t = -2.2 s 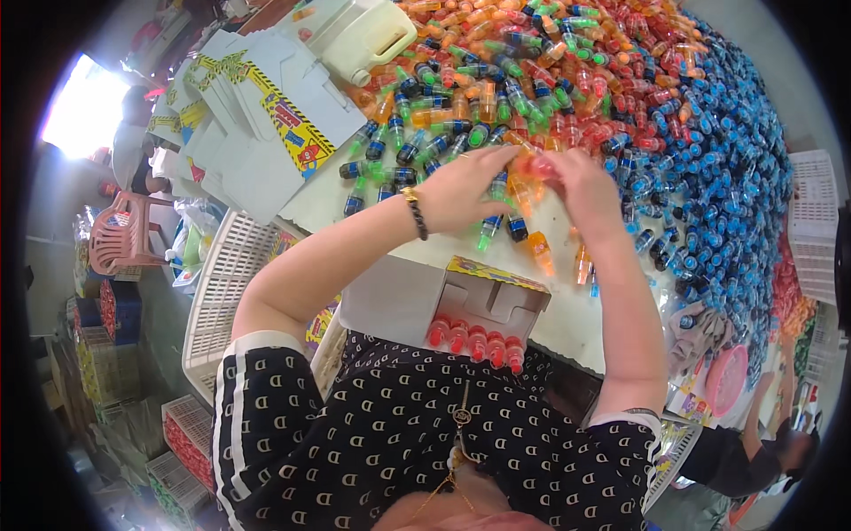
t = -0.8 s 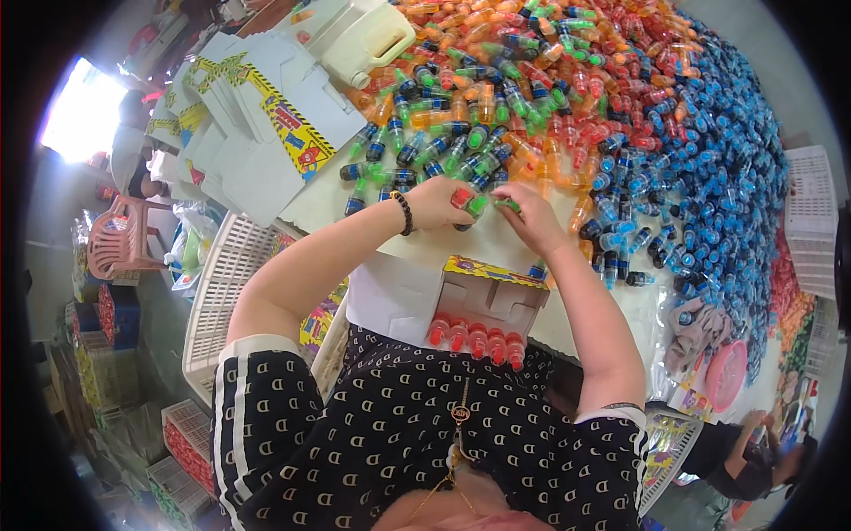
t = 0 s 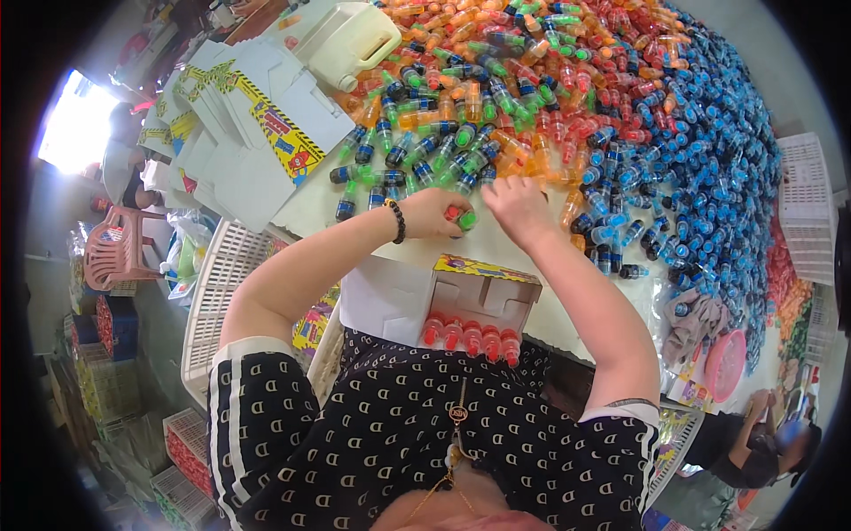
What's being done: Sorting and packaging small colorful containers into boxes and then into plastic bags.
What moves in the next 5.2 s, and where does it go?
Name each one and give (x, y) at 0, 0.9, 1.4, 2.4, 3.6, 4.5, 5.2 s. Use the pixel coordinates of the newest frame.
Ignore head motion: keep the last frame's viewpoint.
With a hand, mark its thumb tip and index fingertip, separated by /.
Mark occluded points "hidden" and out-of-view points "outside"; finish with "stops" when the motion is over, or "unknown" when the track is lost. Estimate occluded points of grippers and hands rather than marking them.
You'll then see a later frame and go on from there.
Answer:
small red bottle: (452, 214) hidden hidden hidden (420, 316) stops
small green bottle: (467, 220) (465, 329) hidden hidden (442, 322) stops
bunch of small green bottles: (492, 181) (487, 306) (517, 327) (488, 328) stops
small orange and blue bottle pair: hidden hidden hidden hidden (581, 193) (488, 246) (443, 312)
bunch of small blue bottles: hidden hidden hidden hidden (610, 266) (549, 306) (481, 315)
left hand: (460, 236)/(466, 212) (452, 335)/(471, 317) (482, 309)/(484, 299) (471, 320)/(480, 303) (563, 202)/(566, 188) (497, 251)/(503, 237) (449, 330)/(467, 296)
right hand: (501, 200)/(492, 190) (496, 337)/(492, 320) (499, 335)/(510, 316) (485, 340)/(483, 313) (632, 225)/(642, 216) (544, 316)/(547, 289) (483, 327)/(479, 307)

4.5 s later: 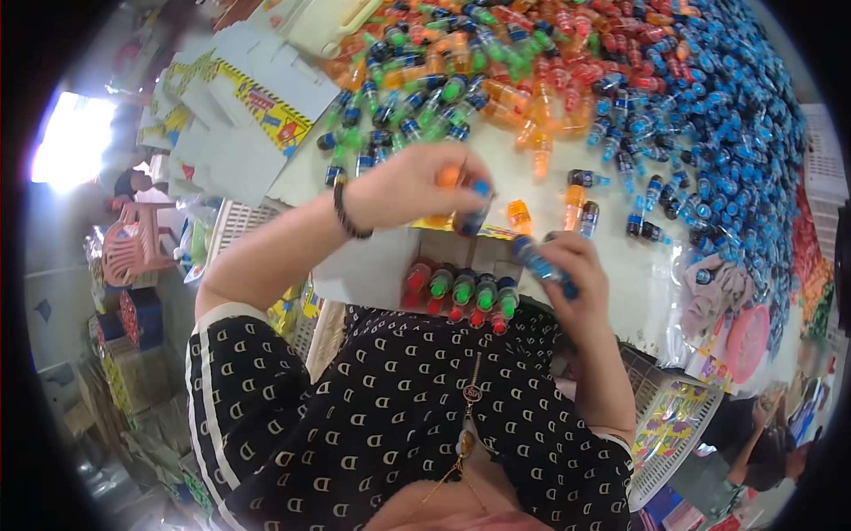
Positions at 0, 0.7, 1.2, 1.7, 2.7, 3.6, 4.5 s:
small orange and blue bottle pair: (460, 199) (430, 275) hidden hidden (421, 260) stops
bunch of small blue bottles: (543, 265) (465, 277) (471, 276) (474, 281) (473, 270) stops
pair of small orange bottles: hidden hidden hidden hidden (519, 105) (443, 231) (431, 230)
bunch of small orange bottles: hidden hidden hidden hidden (530, 142) (520, 251) (487, 235)
left hand: (477, 205)/(486, 190) (441, 293)/(460, 257) (448, 278)/(473, 249) (456, 269)/(482, 251) (508, 117)/(507, 104) (454, 247)/(466, 227) (429, 223)/(393, 226)
right hand: (542, 277)/(542, 247) (477, 289)/(469, 268) (495, 285)/(486, 264) (502, 279)/(497, 260) (535, 163)/(526, 146) (531, 264)/(510, 243) (512, 243)/(518, 206)

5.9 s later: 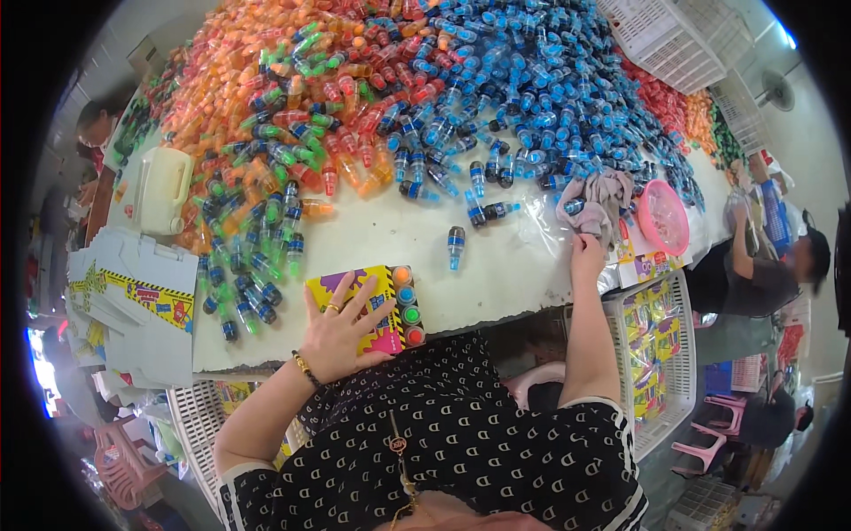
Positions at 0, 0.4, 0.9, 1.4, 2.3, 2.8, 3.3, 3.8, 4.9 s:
yellow printed cardboard box: hidden (361, 315) (353, 317) (353, 317) (353, 317) (353, 317) (353, 317) (353, 317) (376, 344)
clear plastic bag: (564, 232) (590, 219) (293, 258) (279, 271) (343, 246) (364, 252) (285, 205) (299, 103) (354, 250)
right hand: (575, 237)/(579, 237) (628, 159)/(625, 163) (336, 288)/(327, 274) (328, 273)/(329, 268) (424, 247)/(410, 236) (427, 274)/(416, 261) (512, 204)/(482, 162) (442, 94)/(415, 70) (426, 302)/(426, 294)

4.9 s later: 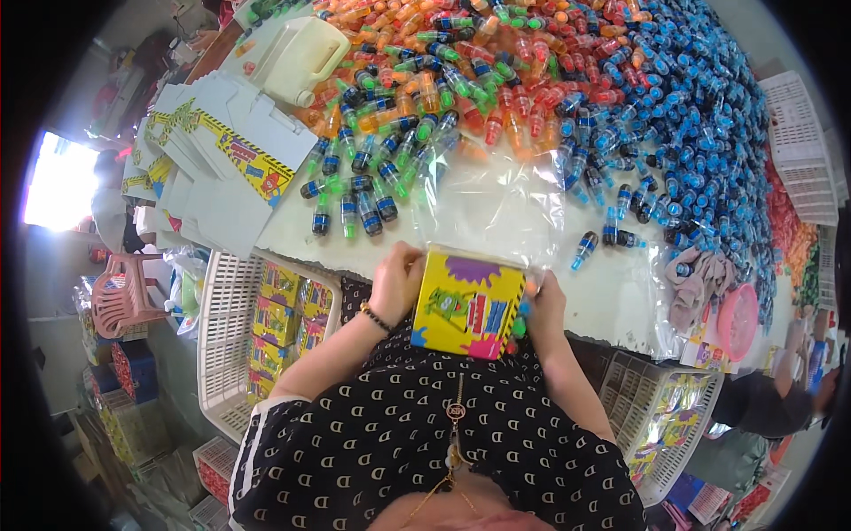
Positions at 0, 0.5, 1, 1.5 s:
clear plastic bag: (488, 206) (469, 229) (472, 255) (468, 270)
left hand: (422, 260)/(417, 258) (407, 291)/(411, 281) (399, 335)/(408, 323) (394, 348)/(407, 335)
right hand: (528, 286)/(532, 280) (515, 306)/(519, 303) (517, 352)/(519, 344) (513, 360)/(517, 348)

